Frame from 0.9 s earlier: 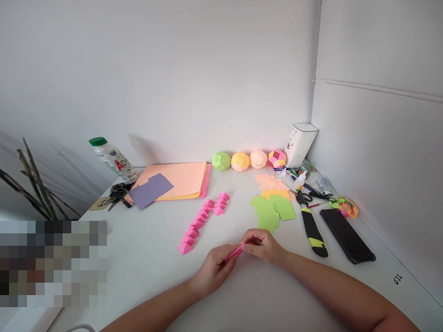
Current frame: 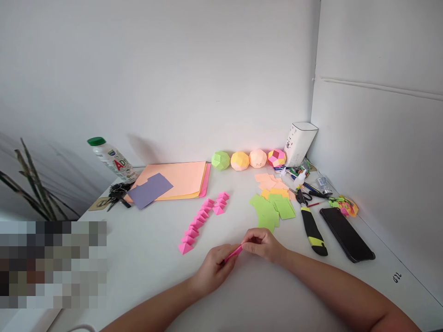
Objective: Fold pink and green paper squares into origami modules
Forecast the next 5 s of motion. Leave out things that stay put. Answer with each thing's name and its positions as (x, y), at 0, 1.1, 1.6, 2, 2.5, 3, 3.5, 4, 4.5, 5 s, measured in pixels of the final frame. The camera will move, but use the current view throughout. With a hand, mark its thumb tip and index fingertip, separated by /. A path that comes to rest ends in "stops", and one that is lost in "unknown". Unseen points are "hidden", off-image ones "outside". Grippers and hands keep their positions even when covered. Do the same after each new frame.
left hand: (236, 254)/(246, 252) (237, 246)/(237, 253) (236, 245)/(235, 254) (235, 246)/(234, 255) (232, 246)/(231, 253) (230, 244)/(230, 252) (232, 249)/(231, 255) (231, 243)/(228, 252) (227, 241)/(225, 249) (226, 243)/(228, 247)
right hand: (243, 246)/(244, 248) (240, 247)/(233, 246) (240, 246)/(235, 249) (239, 247)/(235, 250) (239, 247)/(240, 251) (244, 244)/(245, 250) (246, 246)/(245, 252) (242, 243)/(244, 246) (245, 234)/(246, 245) (242, 240)/(243, 247)

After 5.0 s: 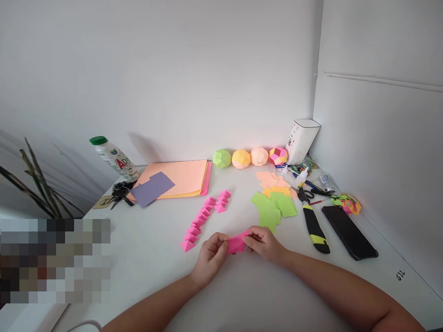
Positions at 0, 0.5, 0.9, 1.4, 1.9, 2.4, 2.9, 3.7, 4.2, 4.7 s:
pink origami paper square: (237, 243) (239, 252) (241, 252) (237, 250) (238, 248) (236, 246) (239, 248) stops
left hand: (228, 240)/(231, 245) (238, 247)/(236, 251) (239, 253)/(238, 256) (236, 247)/(233, 249) (236, 251)/(243, 238) (237, 249)/(244, 244) (238, 248)/(245, 249) (239, 249)/(243, 255) (239, 249)/(243, 251) (239, 249)/(241, 249)
right hand: (244, 238)/(245, 244) (241, 245)/(243, 248) (240, 247)/(245, 248) (241, 252)/(244, 253) (241, 251)/(247, 251) (241, 247)/(247, 246) stops

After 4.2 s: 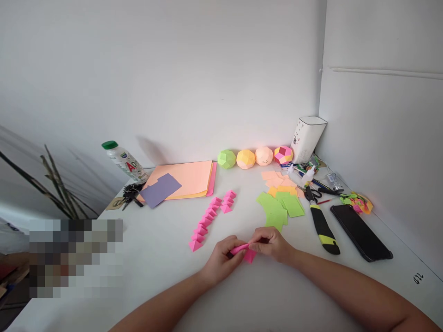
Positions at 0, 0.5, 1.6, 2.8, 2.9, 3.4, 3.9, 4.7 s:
left hand: (245, 249)/(250, 251) (246, 249)/(248, 249) (245, 245)/(243, 249) (244, 242)/(244, 246) (243, 242)/(243, 246) (244, 242)/(243, 247) (242, 241)/(242, 247) (243, 247)/(243, 251)

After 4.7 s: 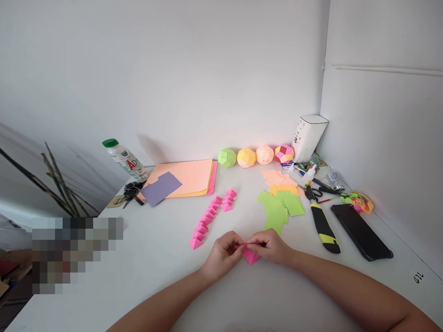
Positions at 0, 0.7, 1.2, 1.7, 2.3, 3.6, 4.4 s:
pink origami paper square: (250, 255) (251, 251) (249, 248) (248, 241) (245, 235) (244, 241) (245, 245)
left hand: (243, 246)/(243, 250) (245, 244)/(244, 249) (243, 240)/(238, 245) (240, 231)/(240, 238) (240, 231)/(241, 224) (246, 242)/(245, 231) (245, 243)/(247, 236)
right hand: (248, 247)/(247, 252) (251, 244)/(248, 248) (257, 238)/(259, 241) (252, 235)/(250, 239) (253, 234)/(246, 231) (249, 238)/(245, 236) (249, 241)/(244, 239)

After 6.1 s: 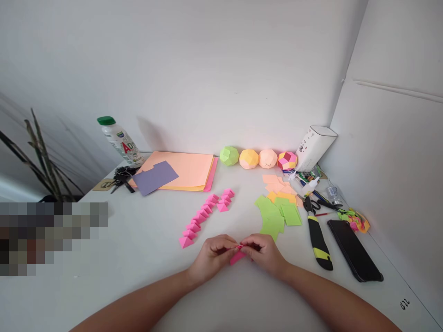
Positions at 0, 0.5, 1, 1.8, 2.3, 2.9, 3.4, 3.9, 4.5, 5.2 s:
pink origami paper square: (237, 255) (239, 254) (238, 256) (238, 255) (237, 255) (240, 256) (238, 244) (237, 245) (237, 249) (237, 252)
left hand: (238, 248)/(242, 251) (238, 248)/(240, 253) (239, 248)/(244, 250) (239, 248)/(241, 253) (237, 250)/(238, 257) (237, 248)/(220, 260) (233, 239)/(231, 251) (237, 242)/(236, 243) (239, 251)/(239, 237) (239, 253)/(242, 245)
right hand: (241, 247)/(239, 249) (241, 247)/(240, 251) (240, 247)/(238, 250) (241, 249)/(241, 254) (242, 251)/(244, 257) (243, 251)/(248, 254) (241, 256)/(245, 254) (243, 247)/(237, 246) (243, 250)/(237, 246) (242, 251)/(237, 248)

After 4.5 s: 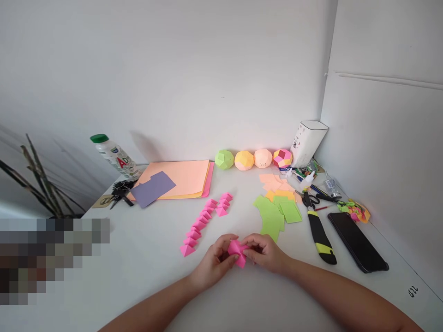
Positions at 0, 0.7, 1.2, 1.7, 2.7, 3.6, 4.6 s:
left hand: (240, 253)/(239, 240) (240, 255)/(243, 247) (240, 255)/(243, 248) (240, 254)/(242, 249) (237, 252)/(240, 255) (237, 252)/(242, 254) (239, 252)/(237, 260)
right hand: (244, 252)/(239, 248) (243, 253)/(238, 250) (243, 253)/(238, 250) (243, 254)/(239, 250) (244, 253)/(239, 255) (241, 252)/(240, 256) (243, 253)/(243, 260)

